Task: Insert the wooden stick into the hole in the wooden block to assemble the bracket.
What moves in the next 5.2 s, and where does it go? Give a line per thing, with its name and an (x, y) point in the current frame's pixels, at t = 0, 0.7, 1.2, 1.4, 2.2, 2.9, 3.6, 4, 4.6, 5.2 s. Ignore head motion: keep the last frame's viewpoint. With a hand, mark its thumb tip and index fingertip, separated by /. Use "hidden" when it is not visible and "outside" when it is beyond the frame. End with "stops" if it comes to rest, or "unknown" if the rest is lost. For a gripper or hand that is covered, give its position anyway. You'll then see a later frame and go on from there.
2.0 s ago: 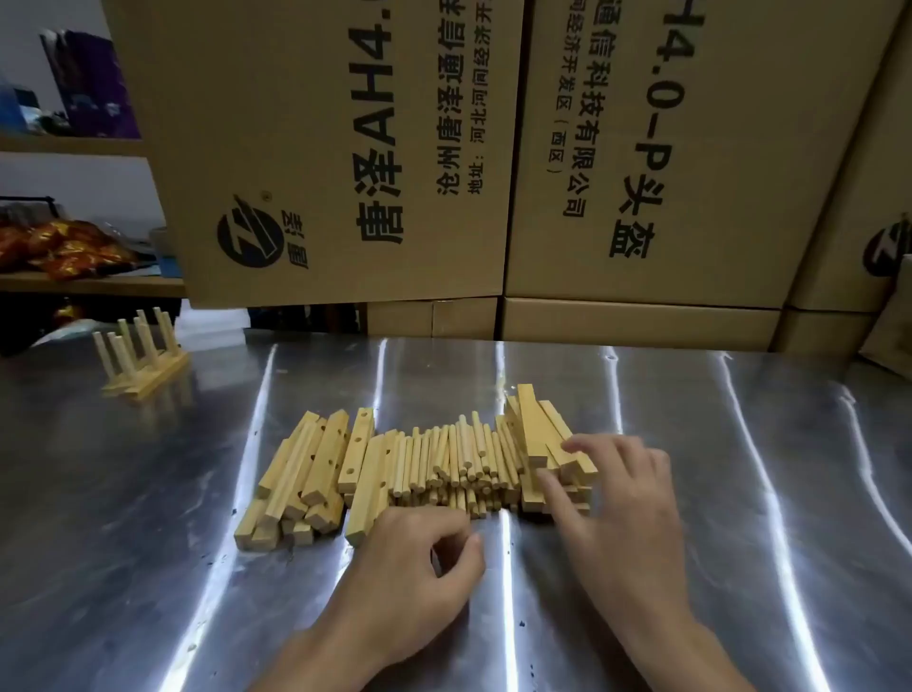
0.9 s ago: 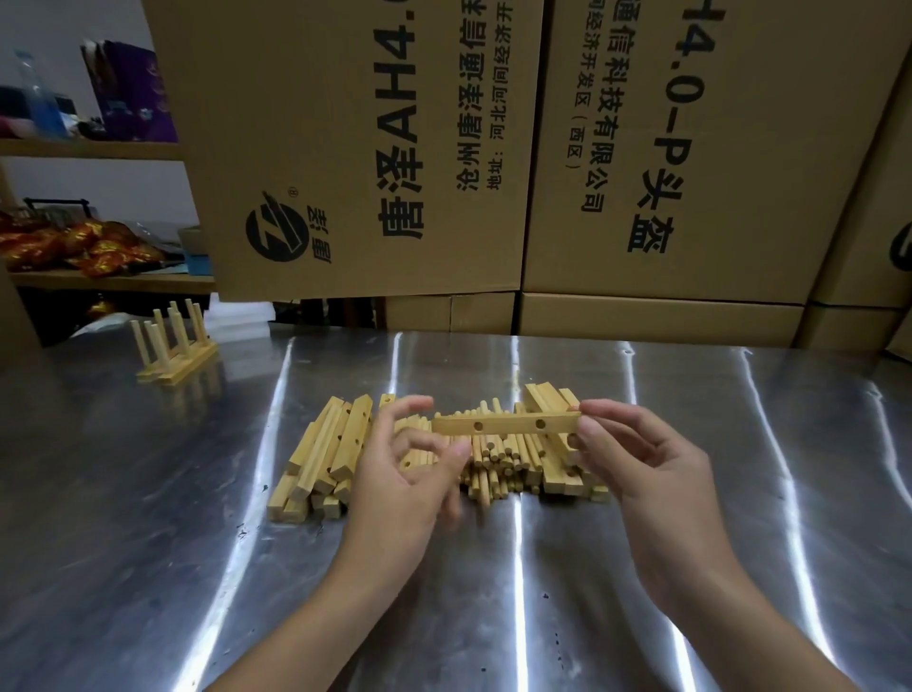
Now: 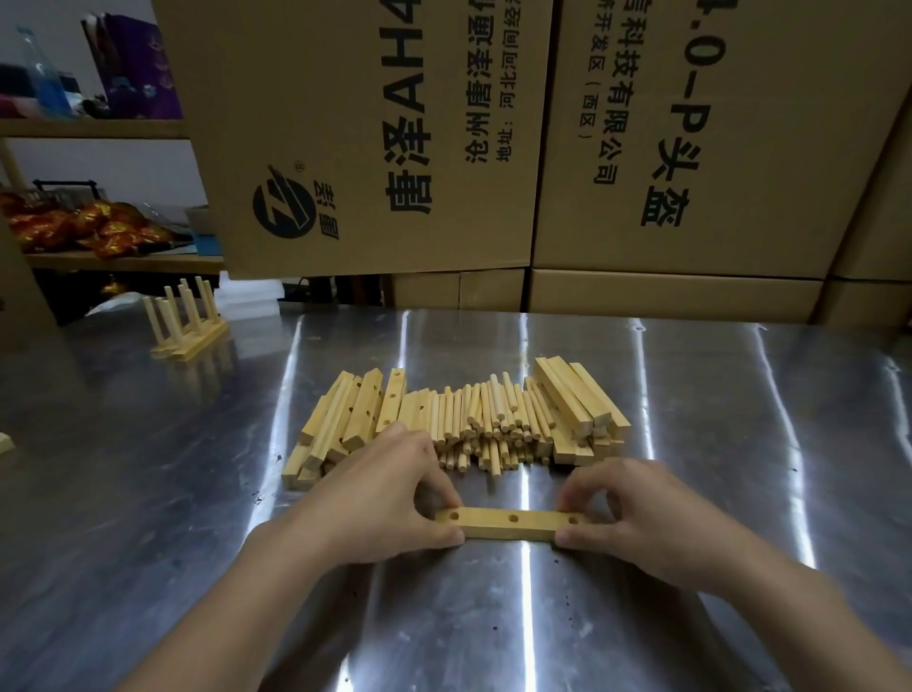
wooden block with three holes: (513, 524) (509, 516) (512, 517) (512, 517) (512, 517) (472, 468) (474, 484) (473, 496) (468, 485) (471, 489)
round wooden stick: hidden hidden hidden (517, 389) (511, 429) (577, 432) (556, 437) (537, 437) (536, 430) (539, 442)
left hand: (479, 522)/(467, 500) (529, 407)/(527, 363) (502, 397)/(501, 390) (487, 399)/(479, 389) (489, 420)/(497, 391) (479, 409)/(493, 391) (495, 418)/(507, 393) (506, 426)/(515, 402) (510, 414)/(527, 398) (518, 426)/(528, 411)
right hand: (548, 530)/(558, 514) (524, 492)/(567, 531) (538, 473)/(582, 516) (543, 454)/(570, 492) (527, 454)/(525, 457) (556, 428)/(559, 422) (541, 435)/(532, 422) (555, 431)/(522, 440) (550, 420)/(542, 482) (550, 425)/(540, 491)

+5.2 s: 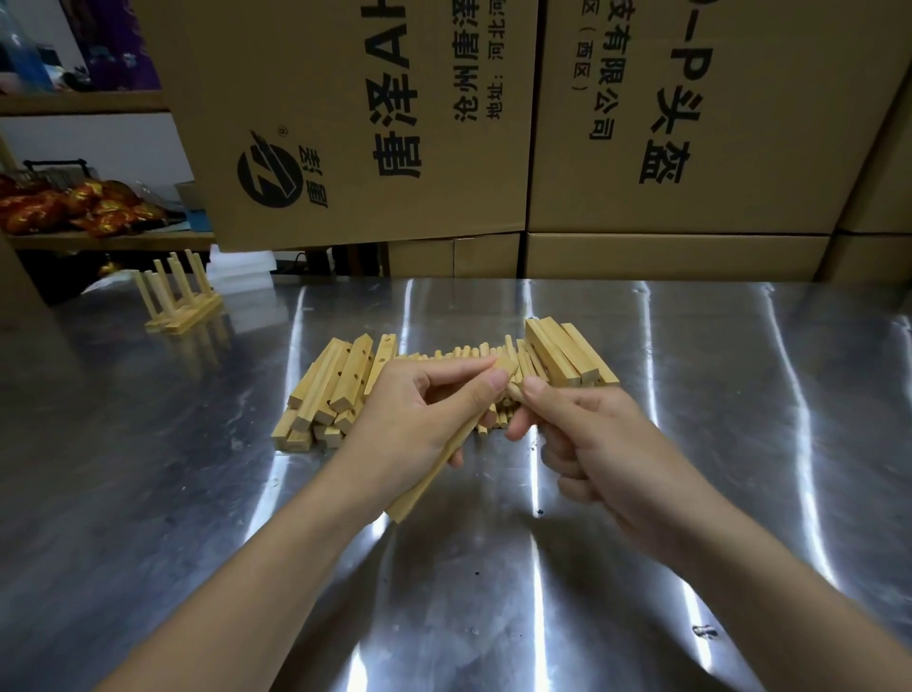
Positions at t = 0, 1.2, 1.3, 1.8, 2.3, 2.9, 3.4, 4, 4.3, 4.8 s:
wooden block with three holes: (450, 441) (349, 394) (345, 394) (356, 398) (370, 401) (400, 412) stops
round wooden stick: (519, 394) (331, 291) (312, 297) (330, 302) (350, 303) (426, 314) (430, 309) (440, 313) (432, 311) (459, 330)
round wooden stick: hidden hidden hidden hidden (468, 346) (440, 413) (453, 394) (452, 389) (448, 400) (449, 404)
left hand: (496, 379)/(509, 365) (340, 331)/(365, 318) (337, 341)/(357, 322) (339, 338)/(363, 322) (349, 336)/(377, 325) (387, 337)/(419, 345) (391, 330)/(421, 327) (387, 329)/(424, 322) stops
right hand: (529, 377)/(519, 442) (550, 382)/(536, 414) (531, 404)/(530, 435) (455, 386)/(443, 344) (495, 352)/(497, 343) (468, 410)/(450, 400) (481, 398)/(490, 383) (477, 401)/(485, 392) (472, 414)/(478, 403) (481, 403)/(487, 413)

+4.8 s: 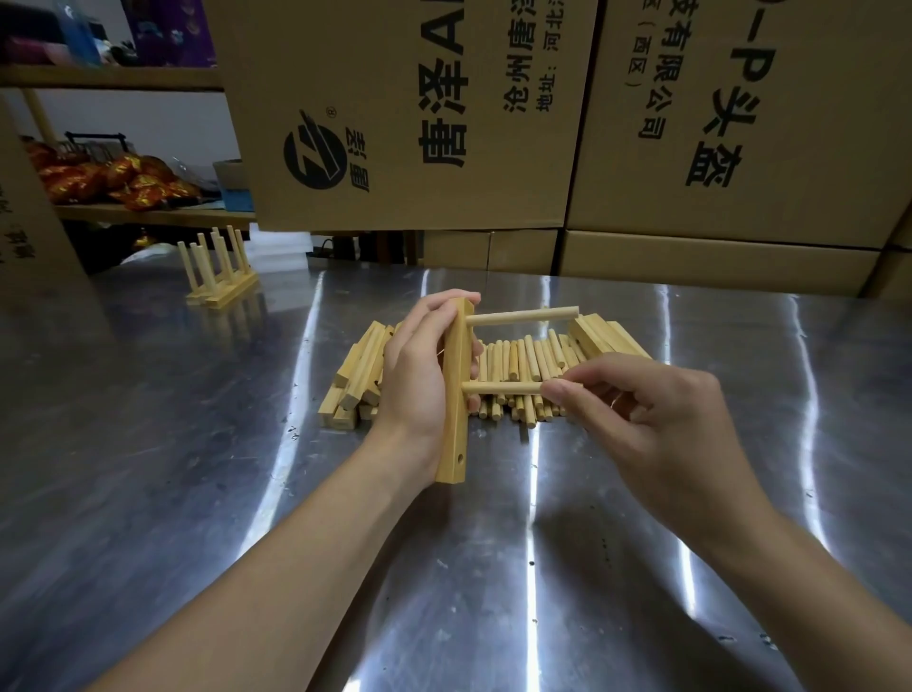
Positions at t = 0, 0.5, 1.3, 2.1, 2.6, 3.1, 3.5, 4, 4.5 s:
wooden block with three holes: (456, 391) (485, 406) (487, 412) (482, 418) (462, 393) (409, 367) (414, 371) (415, 373) (422, 376)
round wooden stick: (523, 315) (570, 347) (574, 357) (574, 369) (528, 329) (437, 282) (439, 285) (439, 286) (446, 290)
round wooden stick: (516, 388) (516, 412) (509, 415) (505, 417) (526, 391) (458, 322) (460, 322) (461, 323) (466, 327)
left hand: (450, 304)/(485, 299) (494, 316)/(529, 314) (502, 320)/(537, 321) (505, 325)/(535, 333) (463, 298)/(491, 302) (376, 298)/(407, 293) (377, 306)/(408, 298) (377, 305)/(409, 297) (389, 308)/(417, 300)
right hand: (551, 389)/(553, 399) (530, 407)/(537, 433) (519, 415)/(537, 457) (521, 405)/(520, 459) (563, 360)/(530, 398) (566, 408)/(551, 393) (529, 428)/(515, 412) (505, 418)/(495, 401) (526, 389)/(525, 383)

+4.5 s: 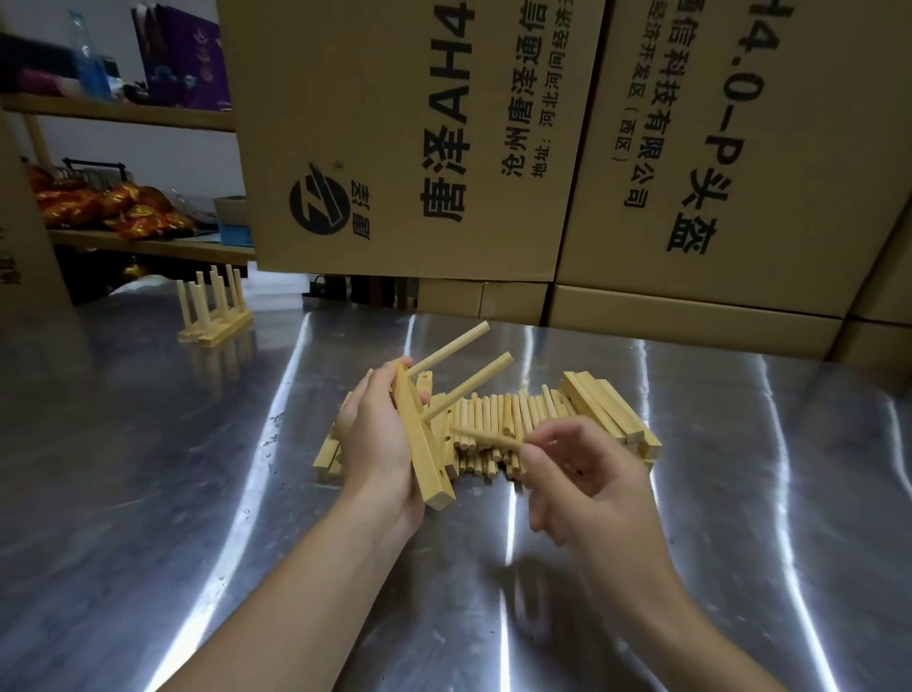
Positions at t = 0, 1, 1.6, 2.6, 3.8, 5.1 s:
wooden block with three holes: (422, 434) (426, 436) (439, 441) (456, 446) (486, 440) hidden
round wooden stick: (449, 350) (471, 348) (488, 356) (525, 385) (558, 387) hidden
round wooden stick: (467, 387) (480, 389) (497, 400) (525, 445) (547, 453) hidden
round wooden stick: (489, 438) (508, 468) (505, 475) (485, 520) (490, 513) hidden
left hand: (394, 365)/(421, 358) (417, 361)/(446, 359) (431, 363)/(459, 362) (452, 360)/(476, 353) (498, 377)/(521, 379) unknown
right hand: (527, 455)/(527, 450) (549, 471)/(546, 455) (516, 470)/(486, 477) (494, 503)/(488, 543) (493, 507)/(499, 554) unknown

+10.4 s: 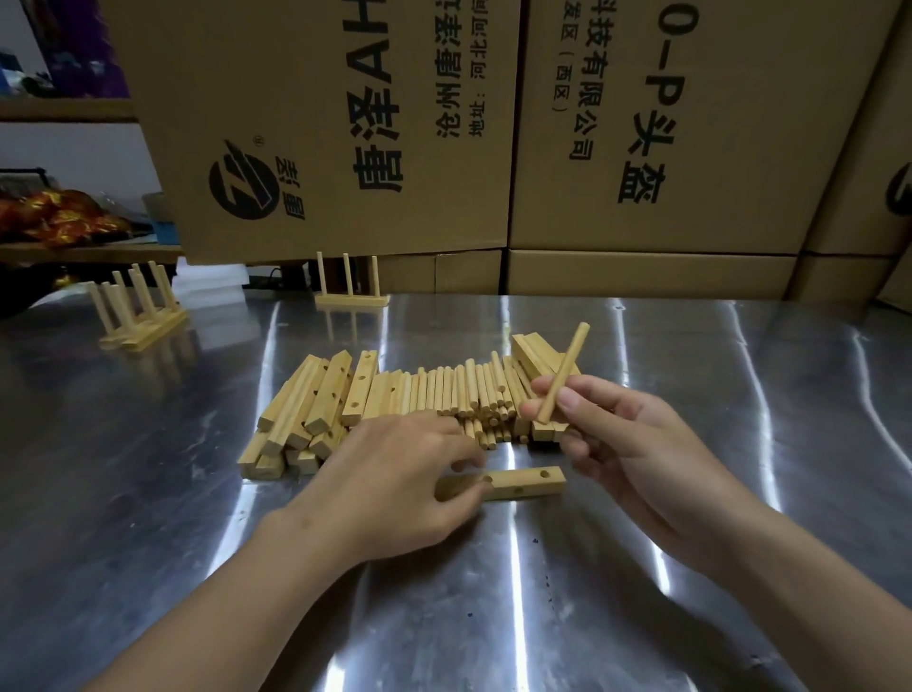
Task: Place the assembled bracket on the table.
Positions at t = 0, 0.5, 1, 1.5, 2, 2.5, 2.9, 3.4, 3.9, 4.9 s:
wooden block with three holes: (502, 485) (497, 456) (477, 422) (451, 424) (449, 432) (453, 441) (361, 366) (358, 365) (356, 369) (380, 385)
round wooden stick: (563, 372) (567, 370) (518, 382) (547, 378) (540, 392) (555, 413) (370, 274) (368, 277) (369, 285) (405, 297)
left hand: (497, 480)/(488, 463) (494, 445)/(488, 428) (466, 379)/(478, 355) (465, 381)/(475, 351) (472, 387)/(481, 358) (482, 399)/(490, 363) (348, 326)/(350, 298) (347, 325)/(347, 302) (347, 329)/(347, 308) (371, 341)/(372, 315)
right hand: (563, 398)/(531, 387) (558, 398)/(535, 386) (550, 405)/(536, 395) (563, 392)/(556, 367) (556, 386)/(539, 410) (569, 364)/(522, 430) (523, 464)/(524, 469) (471, 481)/(456, 418) (479, 473)/(472, 464) (511, 434)/(514, 410)

